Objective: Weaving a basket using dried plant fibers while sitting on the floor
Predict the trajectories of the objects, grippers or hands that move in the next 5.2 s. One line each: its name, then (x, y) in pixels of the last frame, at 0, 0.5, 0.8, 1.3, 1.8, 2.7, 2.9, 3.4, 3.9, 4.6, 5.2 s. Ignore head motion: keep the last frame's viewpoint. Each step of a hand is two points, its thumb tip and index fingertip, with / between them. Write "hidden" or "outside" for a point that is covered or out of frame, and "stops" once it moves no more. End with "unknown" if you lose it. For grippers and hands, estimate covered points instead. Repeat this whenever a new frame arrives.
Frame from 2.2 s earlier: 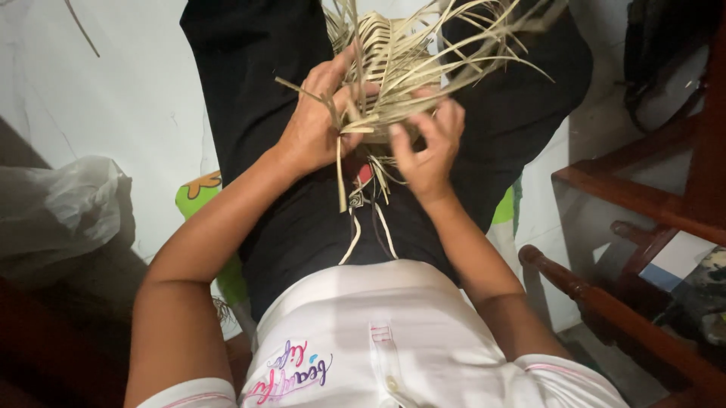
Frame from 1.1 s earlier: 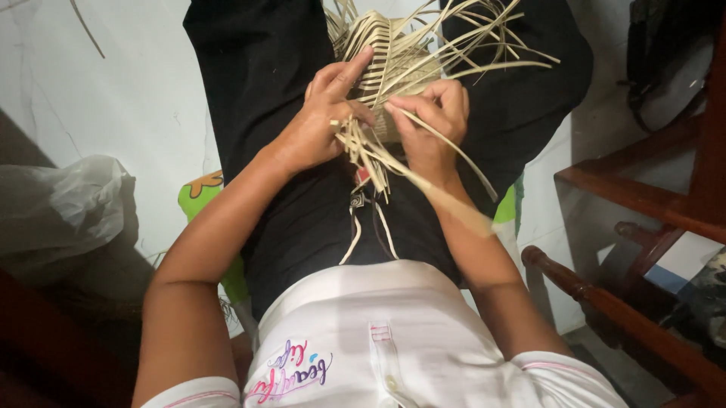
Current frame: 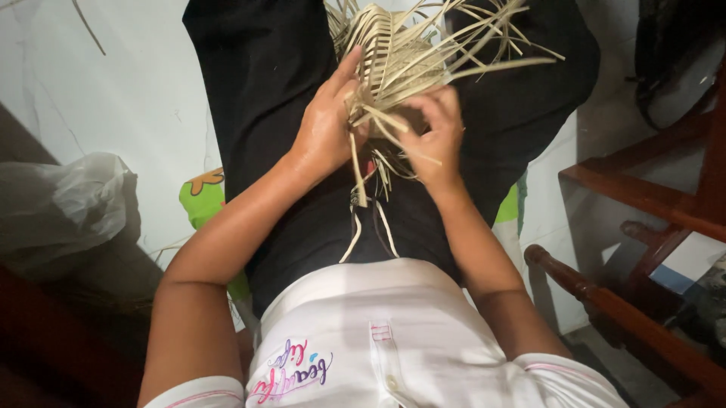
left hand: (367, 115)/(364, 109) (365, 108)/(371, 104) (376, 112)/(373, 109) (376, 110)/(366, 97) (379, 107)/(375, 76) (373, 107)/(376, 86) (373, 105)/(380, 77) (372, 103)/(386, 76) (386, 102)/(388, 77) (373, 98)/(375, 37) (378, 95)/(380, 73)
right hand: (394, 113)/(405, 107) (382, 119)/(389, 109) (378, 123)/(382, 118) (369, 97)/(388, 96) (388, 110)/(400, 103) (382, 87)/(386, 86) (376, 92)/(381, 94) (406, 82)/(412, 84) (393, 90)/(398, 94) (385, 73)/(400, 83) (404, 73)/(410, 75)

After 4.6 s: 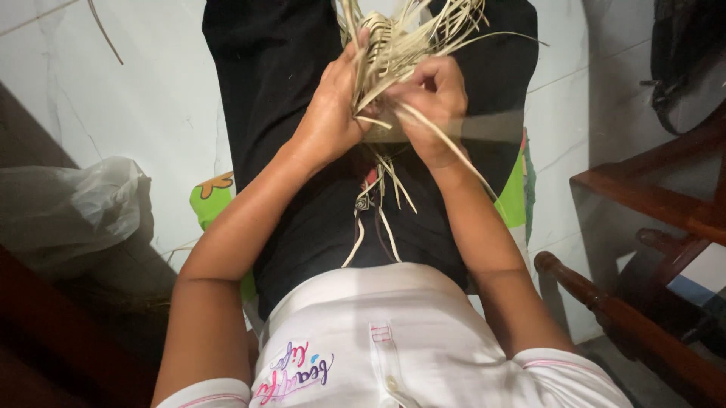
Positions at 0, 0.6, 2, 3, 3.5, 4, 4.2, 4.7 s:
partly woven straw basket: (391, 77) (390, 80) (389, 86) (391, 88) stops
left hand: (374, 105)/(375, 46) (378, 103)/(380, 81) (373, 99)/(380, 60) (377, 96)/(384, 50) (376, 90)/(393, 57) (381, 85)/(386, 69) (383, 88)/(390, 52) (380, 85)/(387, 69)
right hand: (383, 82)/(398, 92) (404, 81)/(409, 83) (384, 71)/(402, 81) (406, 75)/(414, 73) (398, 62)/(409, 59) (405, 85)/(414, 66) (424, 61)/(428, 63) (401, 78)/(412, 70)

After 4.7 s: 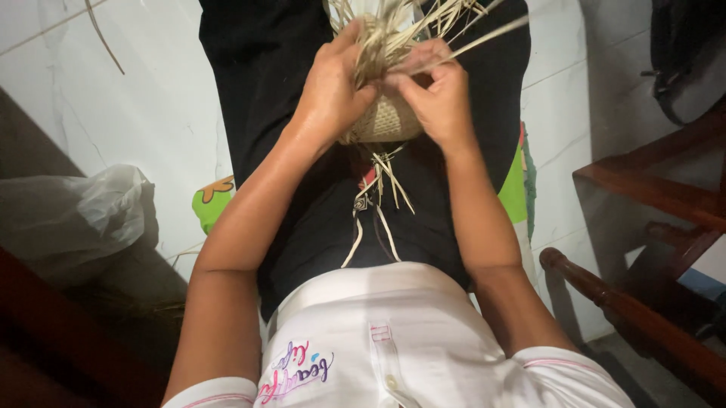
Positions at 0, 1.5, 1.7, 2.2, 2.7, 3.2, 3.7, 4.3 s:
left hand: (370, 84)/(375, 68) (377, 77)/(382, 50) (377, 79)/(385, 51) (380, 73)/(380, 40) (378, 71)/(380, 52) (378, 70)/(381, 58) (382, 61)/(384, 47) (387, 60)/(389, 28)
right hand: (390, 76)/(400, 68) (399, 57)/(404, 61) (398, 70)/(400, 68) (386, 47)/(392, 47) (411, 57)/(420, 58) (399, 64)/(404, 58) (404, 41)/(411, 38) (404, 45)/(407, 54)

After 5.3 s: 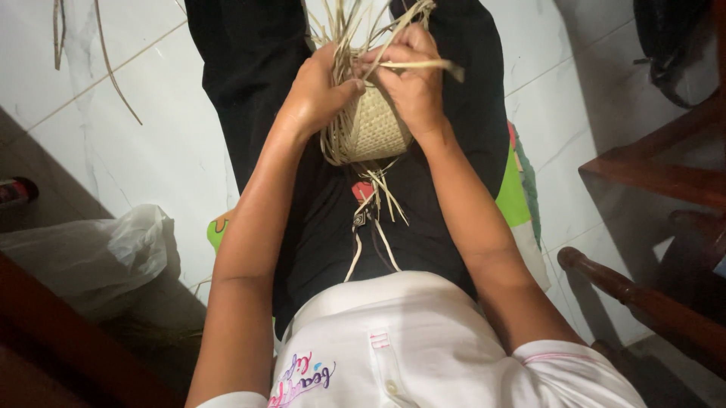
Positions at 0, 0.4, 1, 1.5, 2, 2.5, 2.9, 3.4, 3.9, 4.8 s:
left hand: (358, 84)/(356, 70) (356, 78)/(357, 70) (359, 76)/(353, 63) (359, 78)/(361, 69) (357, 74)/(353, 71) (357, 70)/(355, 57) (371, 58)/(357, 70) (357, 69)/(352, 64) (358, 60)/(356, 56) (362, 65)/(351, 64)
right hand: (363, 62)/(365, 57) (370, 74)/(376, 60) (371, 67)/(380, 73) (379, 70)/(375, 65) (366, 58)/(363, 47) (378, 55)/(388, 65) (370, 53)/(371, 49) (366, 62)/(370, 45) (366, 43)/(386, 63) (365, 55)/(404, 66)

